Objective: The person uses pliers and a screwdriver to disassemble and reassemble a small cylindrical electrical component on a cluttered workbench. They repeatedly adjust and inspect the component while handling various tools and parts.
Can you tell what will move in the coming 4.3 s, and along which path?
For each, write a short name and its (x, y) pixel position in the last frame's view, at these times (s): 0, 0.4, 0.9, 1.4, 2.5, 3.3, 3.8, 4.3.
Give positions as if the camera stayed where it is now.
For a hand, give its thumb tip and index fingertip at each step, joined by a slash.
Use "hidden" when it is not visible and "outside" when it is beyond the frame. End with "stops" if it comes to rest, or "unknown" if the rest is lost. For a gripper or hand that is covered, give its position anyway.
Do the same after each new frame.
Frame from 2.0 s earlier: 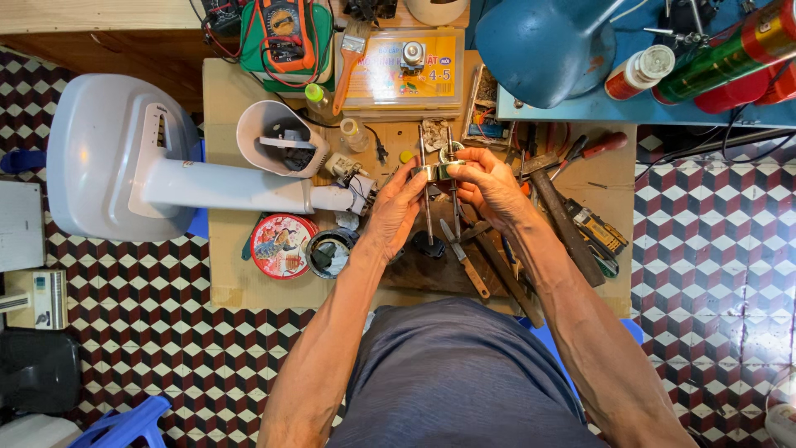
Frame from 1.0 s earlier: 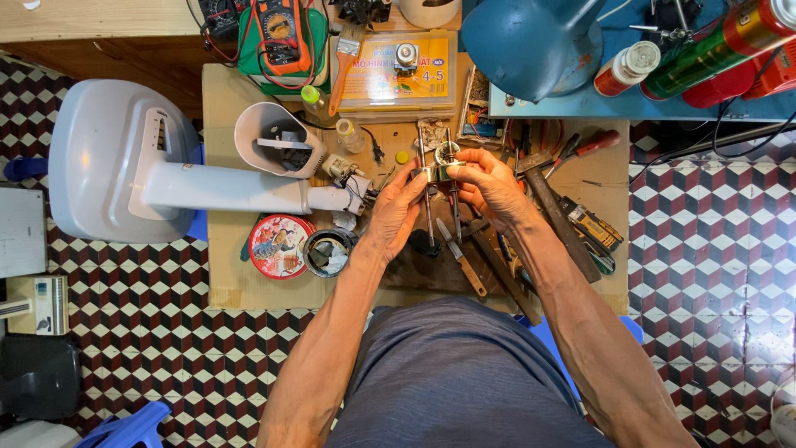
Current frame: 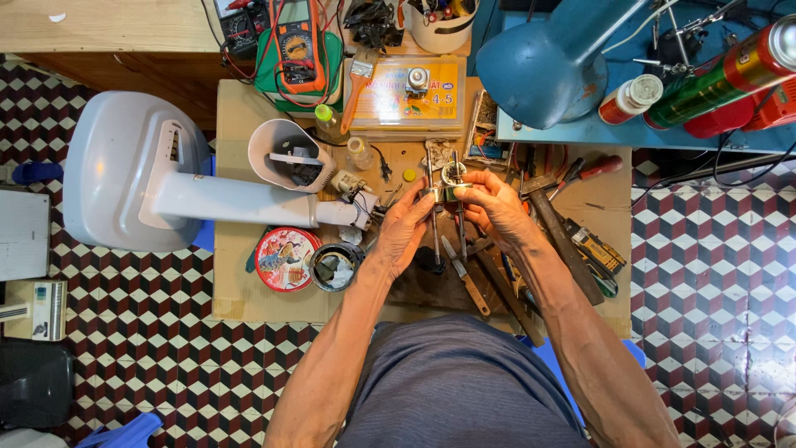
right hand: (461, 191)/(463, 177) (462, 192)/(463, 177) (460, 191)/(463, 177) (459, 192)/(461, 178) (444, 198)/(457, 180) (456, 196)/(462, 179) (460, 195)/(463, 179) (463, 192)/(466, 179)

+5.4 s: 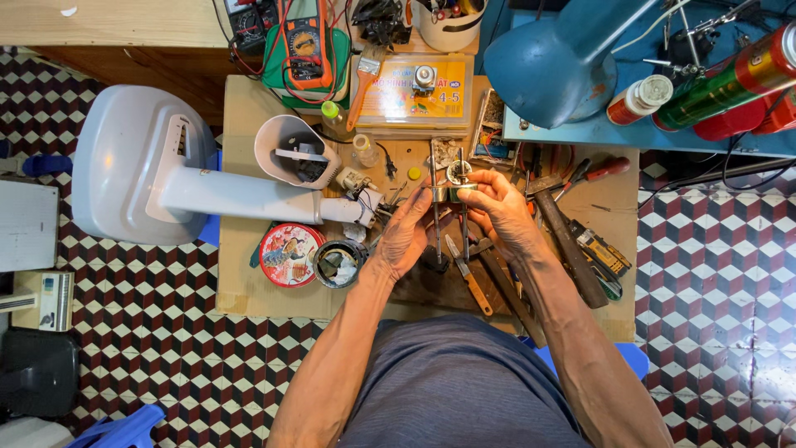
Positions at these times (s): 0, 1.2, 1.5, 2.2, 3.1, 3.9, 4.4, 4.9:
silver motor rotor with steel shaft: (437, 194) (453, 198) (466, 200) (482, 204) (482, 197) (460, 196) (453, 198) (453, 197)
green motor rotor with steel shaft: (463, 193) (479, 198) (491, 203) (509, 210) (510, 201) (484, 199) (477, 197) (477, 196)
left hand: (423, 193)/(435, 177) (443, 194)/(454, 181) (456, 197)/(469, 183) (474, 202)/(487, 181) (473, 195)/(487, 174) (448, 193)/(464, 177) (440, 195)/(456, 184) (439, 195)/(457, 183)
right hand: (465, 193)/(469, 175) (484, 199)/(489, 181) (496, 203)/(500, 187) (515, 215)/(522, 191) (516, 207)/(526, 179) (489, 199)/(495, 179) (478, 198)/(487, 181) (477, 196)/(487, 179)

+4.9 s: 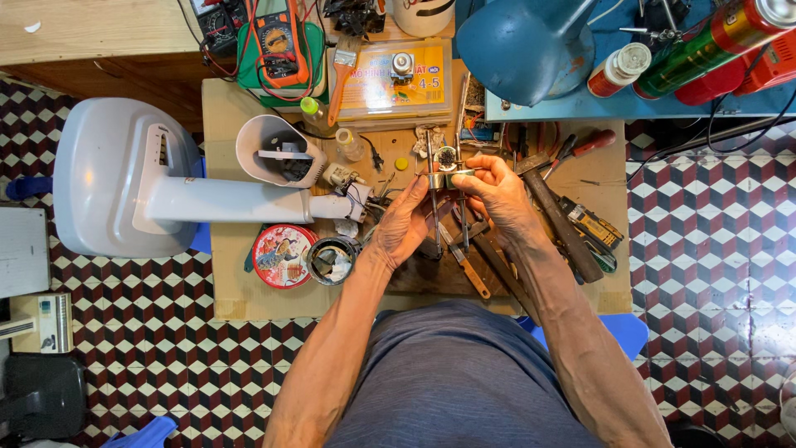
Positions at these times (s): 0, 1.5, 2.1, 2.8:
silver motor rotor with steel shaft: (435, 182) (435, 181) (438, 182) (428, 225)
green motor rotor with steel shaft: (460, 179) (460, 179) (462, 181) (498, 192)
left hand: (421, 181)/(439, 167) (420, 180)/(436, 168) (424, 181)/(439, 169) (435, 214)/(431, 211)
right hand: (459, 178)/(469, 161) (460, 179)/(468, 161) (462, 181)/(470, 163) (485, 247)/(495, 235)

